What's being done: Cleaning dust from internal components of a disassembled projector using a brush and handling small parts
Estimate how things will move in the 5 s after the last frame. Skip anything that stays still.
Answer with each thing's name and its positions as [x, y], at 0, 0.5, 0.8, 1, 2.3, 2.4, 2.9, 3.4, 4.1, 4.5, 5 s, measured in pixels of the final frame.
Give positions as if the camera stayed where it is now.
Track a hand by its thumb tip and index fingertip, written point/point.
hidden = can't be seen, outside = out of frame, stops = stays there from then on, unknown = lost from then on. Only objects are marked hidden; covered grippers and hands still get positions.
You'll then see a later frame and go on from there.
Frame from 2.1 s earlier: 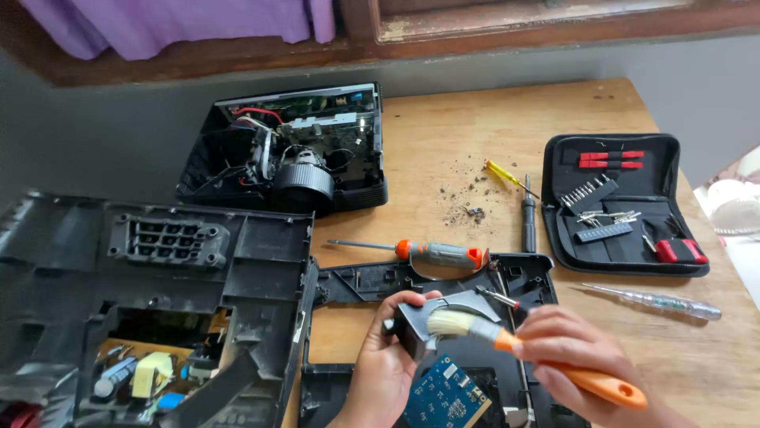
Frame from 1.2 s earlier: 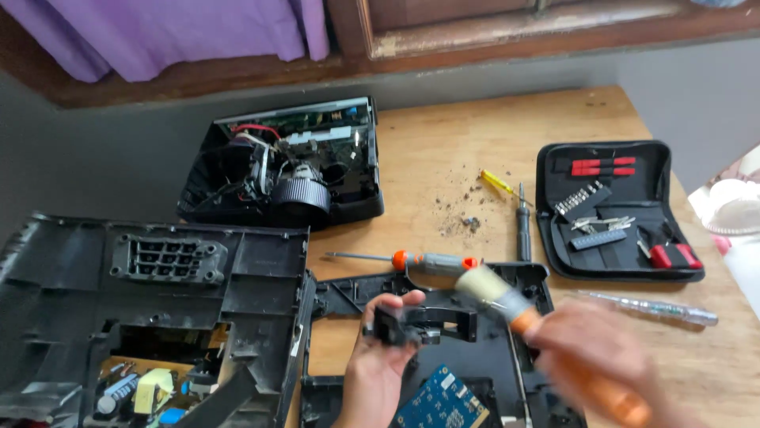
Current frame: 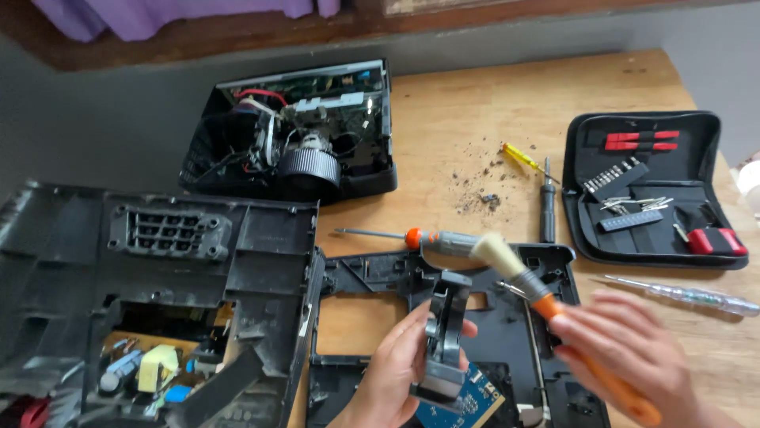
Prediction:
orange-handled paintbrush: [563, 323] [547, 369] [584, 323] [604, 342] [556, 390] [572, 360] [596, 326] [551, 384] [577, 393] [540, 397] [580, 375]
small curved black plastic bracket: [443, 339] [442, 333] [446, 343] [445, 343] [453, 347] [454, 349] [454, 355] [456, 359] [460, 363] [460, 363] [457, 348]
left hand: [434, 313]/[463, 310] [430, 313]/[461, 297] [437, 314]/[472, 330] [440, 316]/[476, 339] [447, 323]/[475, 326] [445, 326]/[487, 315] [452, 323]/[488, 314] [453, 323]/[482, 325] [456, 339]/[482, 311] [455, 334]/[471, 304] [446, 320]/[480, 307]
right hand: [552, 356]/[557, 319] [576, 369]/[541, 358] [583, 363]/[585, 325] [661, 385]/[625, 347] [559, 406]/[549, 381] [579, 385]/[557, 350] [612, 353]/[597, 328] [564, 425]/[551, 403] [592, 402]/[553, 387] [543, 406]/[552, 404] outside/[593, 389]

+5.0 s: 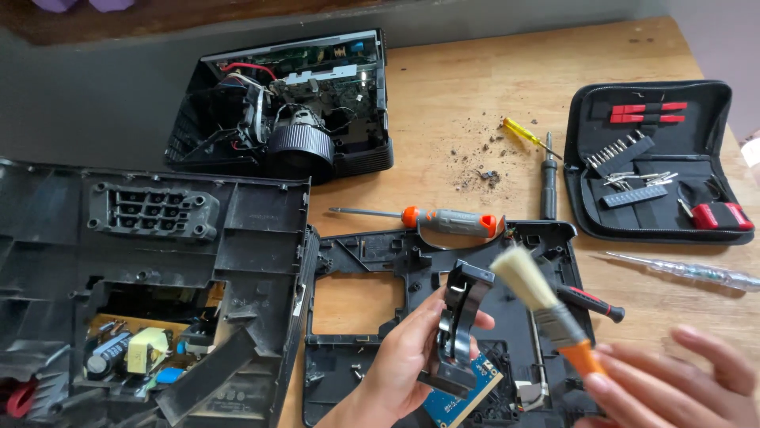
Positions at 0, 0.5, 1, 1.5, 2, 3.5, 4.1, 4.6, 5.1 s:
orange-handled paintbrush: [578, 354] [531, 360] [583, 365] [595, 342] [612, 318] [635, 194] [633, 177] [618, 184] [639, 202]
small curved black plastic bracket: [454, 329] [454, 327] [461, 322] [488, 318] [411, 285] [424, 310] [445, 340] [427, 321] [417, 317]
left hand: [442, 301]/[477, 288] [441, 307]/[454, 272] [448, 308]/[452, 258] [460, 340]/[463, 284] [383, 292]/[423, 281] [397, 296]/[438, 283] [425, 334]/[429, 295] [409, 329]/[380, 275] [402, 329]/[377, 266]
right hand: [579, 411]/[591, 368] [527, 423]/[539, 384] [576, 368]/[548, 369] [582, 352]/[564, 338] [601, 336]/[602, 306] [613, 228]/[621, 207] [613, 206]/[617, 191] [603, 216]/[606, 196] [618, 232]/[630, 212]

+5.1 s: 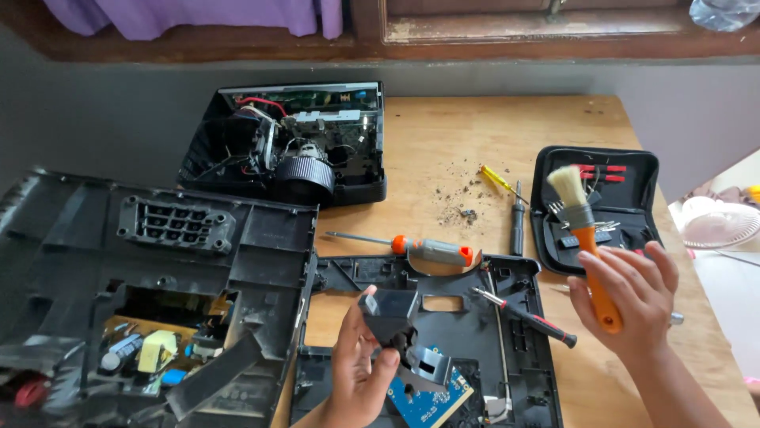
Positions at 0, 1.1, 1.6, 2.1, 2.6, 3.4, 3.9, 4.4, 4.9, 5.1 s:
orange-handled paintbrush: [589, 250] [486, 374] [481, 369] [505, 360] [488, 370] [447, 387] [465, 370] [512, 336] [448, 374] [452, 383]
small curved black plastic bracket: [404, 339] [404, 365] [397, 362] [403, 352] [393, 339] [398, 330] [390, 333] stops
left hand: [391, 349]/[370, 291] [407, 335]/[438, 339] [396, 336]/[420, 343] [393, 336]/[415, 327] [388, 339]/[400, 313] [408, 356]/[394, 329] [391, 357]/[380, 330] [383, 344]/[375, 318] [396, 361]/[389, 334] [390, 354]/[383, 330]
right hand: [573, 273]/[582, 258] [489, 395]/[486, 380] [491, 402]/[484, 376] [512, 399]/[509, 368] [490, 405]/[489, 377] [447, 401]/[462, 400] [479, 377]/[476, 389] [530, 382]/[522, 341] [455, 386]/[450, 384] [466, 393]/[457, 390]

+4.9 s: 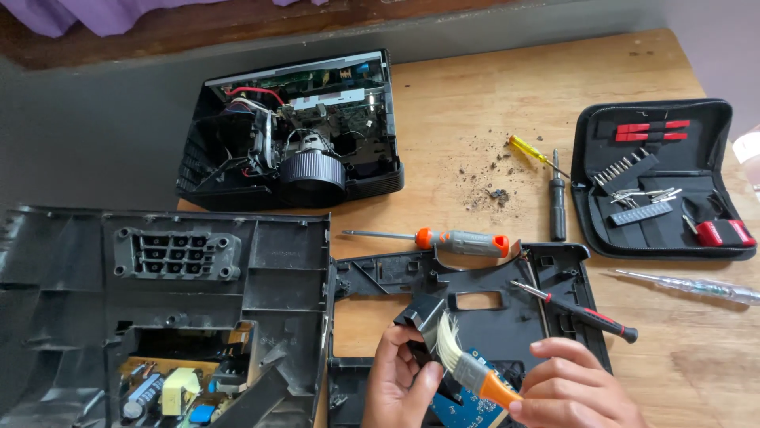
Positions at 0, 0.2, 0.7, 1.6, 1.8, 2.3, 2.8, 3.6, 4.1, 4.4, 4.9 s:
orange-handled paintbrush: [505, 398] [510, 406] [552, 390] [596, 376] [582, 363] [589, 399] [562, 390] [566, 362] [512, 372] [558, 355] [605, 348]
small curved black plastic bracket: [429, 339] [426, 340] [419, 339] [442, 351] [457, 346] [449, 339] [446, 343] [442, 343] [445, 338] [439, 342] [418, 356]
left hand: [436, 367]/[426, 337] [429, 361]/[419, 333] [416, 348]/[406, 317] [444, 359]/[419, 306] [443, 364]/[410, 289] [440, 354]/[388, 283] [446, 359]/[396, 291] [427, 346]/[399, 290] [449, 366]/[421, 308] [437, 353]/[408, 299] [400, 327]/[424, 299]
right hand: [517, 415]/[508, 409] [528, 419]/[516, 412] outside/[561, 413] [633, 392]/[601, 371] [591, 377]/[573, 361] [616, 417]/[585, 398] [578, 410]/[562, 391] [579, 392]/[565, 373] [518, 401]/[521, 394] [573, 409]/[574, 382] [662, 378]/[620, 348]

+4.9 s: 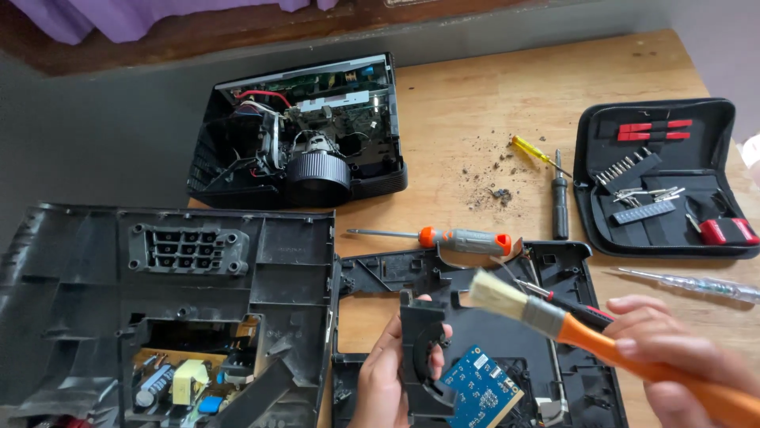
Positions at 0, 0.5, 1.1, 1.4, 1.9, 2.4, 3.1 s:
orange-handled paintbrush: [606, 348] [567, 327] [496, 390] [513, 391] [611, 332] [570, 357] [632, 298]
small curved black plastic bracket: [420, 357] [430, 352] [427, 337] [419, 332] [425, 362] [434, 383] [435, 364]
left hand: [403, 327]/[427, 300] [410, 329]/[423, 304] [412, 340]/[399, 300] [411, 348]/[393, 298] [389, 334]/[430, 308] [426, 364]/[460, 345] [445, 395]/[459, 341]
right hand: [662, 378]/[620, 349] [587, 371]/[578, 345] [512, 417]/[509, 396] [535, 408]/[522, 400] [665, 357]/[636, 335] [598, 371]/[573, 369] [660, 328]/[648, 297]

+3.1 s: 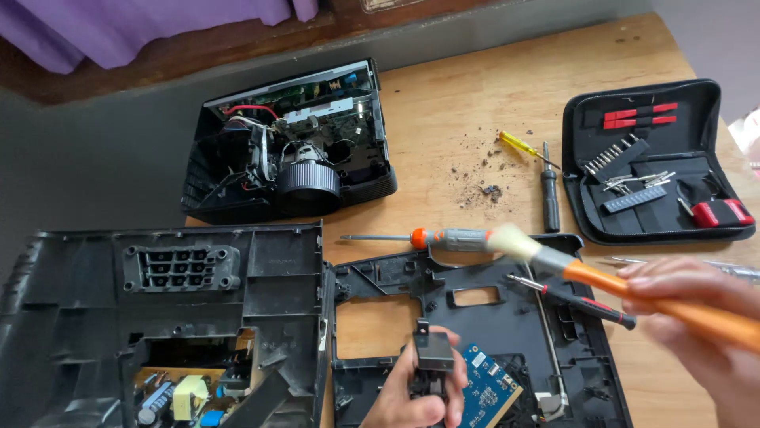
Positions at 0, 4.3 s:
orange-handled paintbrush: [623, 289] [567, 282]
small curved black plastic bracket: [432, 366] [559, 312]
left hand: [443, 397]/[456, 342] outside
right hand: [653, 317]/[640, 287] [558, 342]/[585, 303]

